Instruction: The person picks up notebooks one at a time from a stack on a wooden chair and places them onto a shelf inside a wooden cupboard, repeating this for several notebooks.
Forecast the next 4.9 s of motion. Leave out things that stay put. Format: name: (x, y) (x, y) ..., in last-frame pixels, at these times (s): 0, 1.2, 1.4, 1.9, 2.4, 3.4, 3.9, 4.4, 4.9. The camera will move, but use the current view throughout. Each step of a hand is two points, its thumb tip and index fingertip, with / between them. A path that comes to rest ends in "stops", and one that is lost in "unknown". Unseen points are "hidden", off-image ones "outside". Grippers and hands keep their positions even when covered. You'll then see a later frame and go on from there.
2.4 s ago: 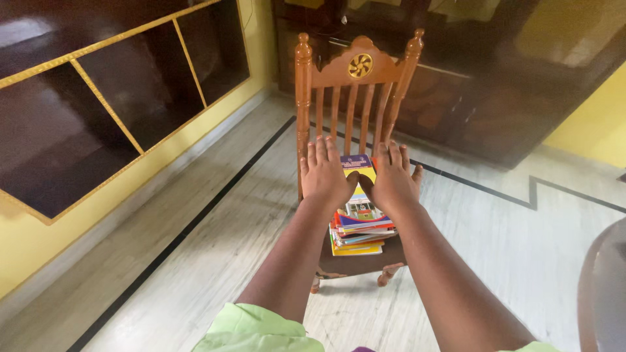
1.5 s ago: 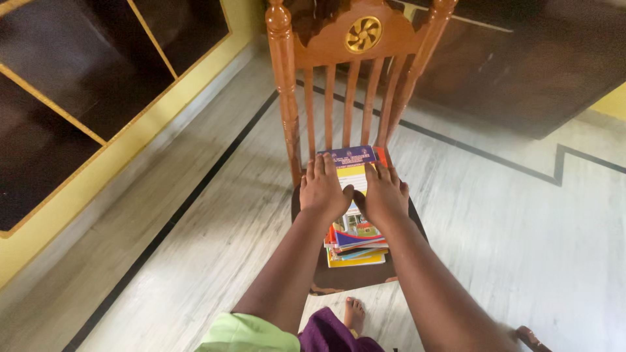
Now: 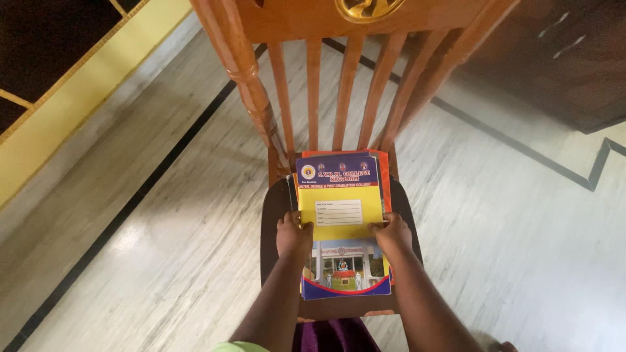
yellow and purple college notebook: (342, 226) (310, 209) (289, 224) (285, 250) (211, 237) outside outside outside outside
left hand: (310, 224)/(299, 215) (195, 188)/(209, 178) (150, 208)/(170, 195) (118, 252)/(150, 231) outside/(9, 245) outside outside unknown
right hand: (370, 225)/(384, 217) (407, 214)/(399, 204) (386, 235)/(377, 218) (395, 259)/(389, 238) (329, 233)/(316, 199) outside outside outside outside

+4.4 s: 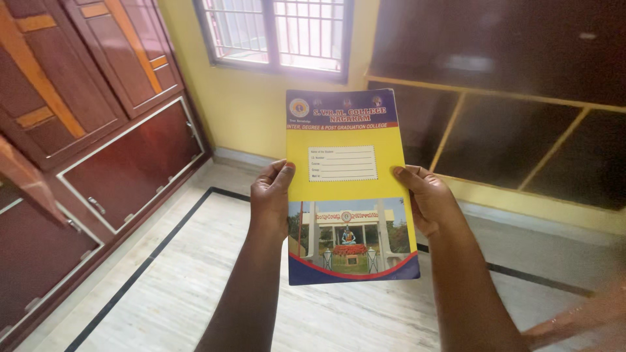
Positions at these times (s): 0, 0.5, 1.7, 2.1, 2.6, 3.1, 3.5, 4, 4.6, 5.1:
yellow and purple college notebook: (347, 184) (280, 203) (84, 225) (31, 217) outside outside outside outside outside outside
left hand: (289, 164)/(292, 159) (206, 195)/(213, 189) outside outside outside outside outside outside outside outside
right hand: (398, 168)/(392, 170) (332, 177)/(322, 176) (137, 179)/(133, 183) (88, 165)/(88, 173) outside outside outside outside outside outside

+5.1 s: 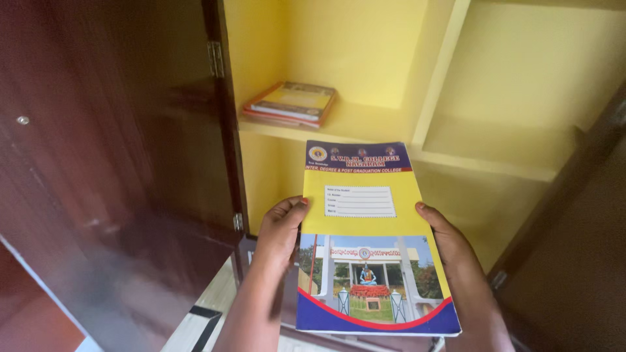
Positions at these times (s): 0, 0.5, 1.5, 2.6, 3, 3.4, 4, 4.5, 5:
yellow and purple college notebook: (365, 223) (361, 177) (347, 148) (344, 126) (346, 118) stops
left hand: (308, 203)/(314, 203) (311, 160)/(320, 157) (327, 185)/(328, 149) (339, 155)/(341, 151) (341, 142)/(338, 136) (338, 142)/(343, 135) (343, 159)/(346, 127) stops
right hand: (420, 206)/(397, 207) (409, 165)/(388, 167) (384, 145)/(377, 152) (357, 155)/(363, 152) (353, 143)/(353, 140) (362, 141)/(358, 138) (369, 157)/(362, 131) stops

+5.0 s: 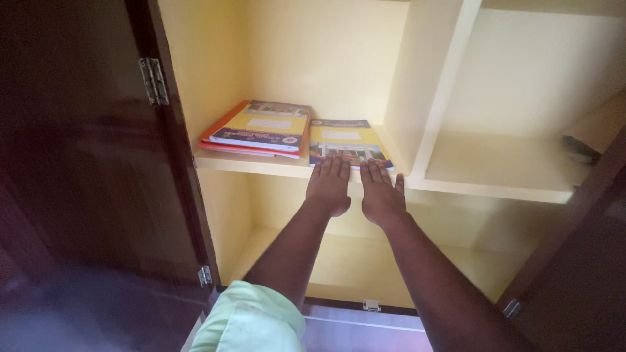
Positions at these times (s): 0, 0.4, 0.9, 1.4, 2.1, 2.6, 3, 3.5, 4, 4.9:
left hand: (345, 198)/(345, 159) (344, 197)/(345, 159) (348, 202)/(346, 163) (350, 199)/(348, 160) (355, 198)/(345, 162) (398, 222)/(380, 179) (461, 285)/(450, 223) outside outside unknown
right hand: (376, 195)/(365, 162) (375, 195)/(364, 163) (368, 198)/(361, 167) (363, 198)/(359, 164) (360, 197)/(363, 166) (401, 226)/(420, 185) (472, 280)/(514, 237) outside outside unknown

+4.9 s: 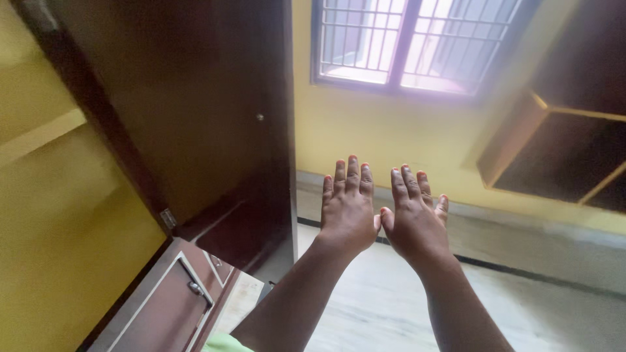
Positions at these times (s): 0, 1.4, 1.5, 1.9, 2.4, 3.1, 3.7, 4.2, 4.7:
left hand: (380, 213)/(362, 164) (542, 244)/(529, 184) (556, 246)/(542, 185) (609, 275)/(596, 210) outside outside outside outside outside
right hand: (385, 210)/(398, 170) (548, 252)/(596, 216) (564, 255)/(614, 220) (616, 285)/outside outside outside outside outside outside

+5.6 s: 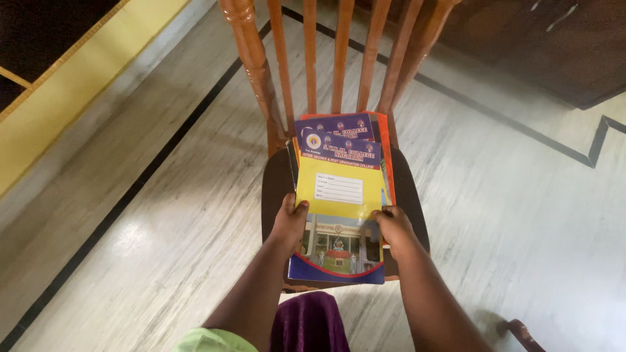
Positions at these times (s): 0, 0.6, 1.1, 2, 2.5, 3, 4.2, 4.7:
yellow and purple college notebook: (338, 206) (330, 236) (306, 270) outside outside outside hidden hidden
left hand: (306, 203)/(306, 205) (291, 227)/(297, 225) (264, 248)/(274, 244) (126, 318)/(146, 295) outside outside unknown
right hand: (375, 212)/(378, 211) (377, 236)/(374, 227) (366, 253)/(361, 241) (292, 278)/(283, 261) (215, 306)/(209, 289) (96, 298)/(97, 283) outside unknown

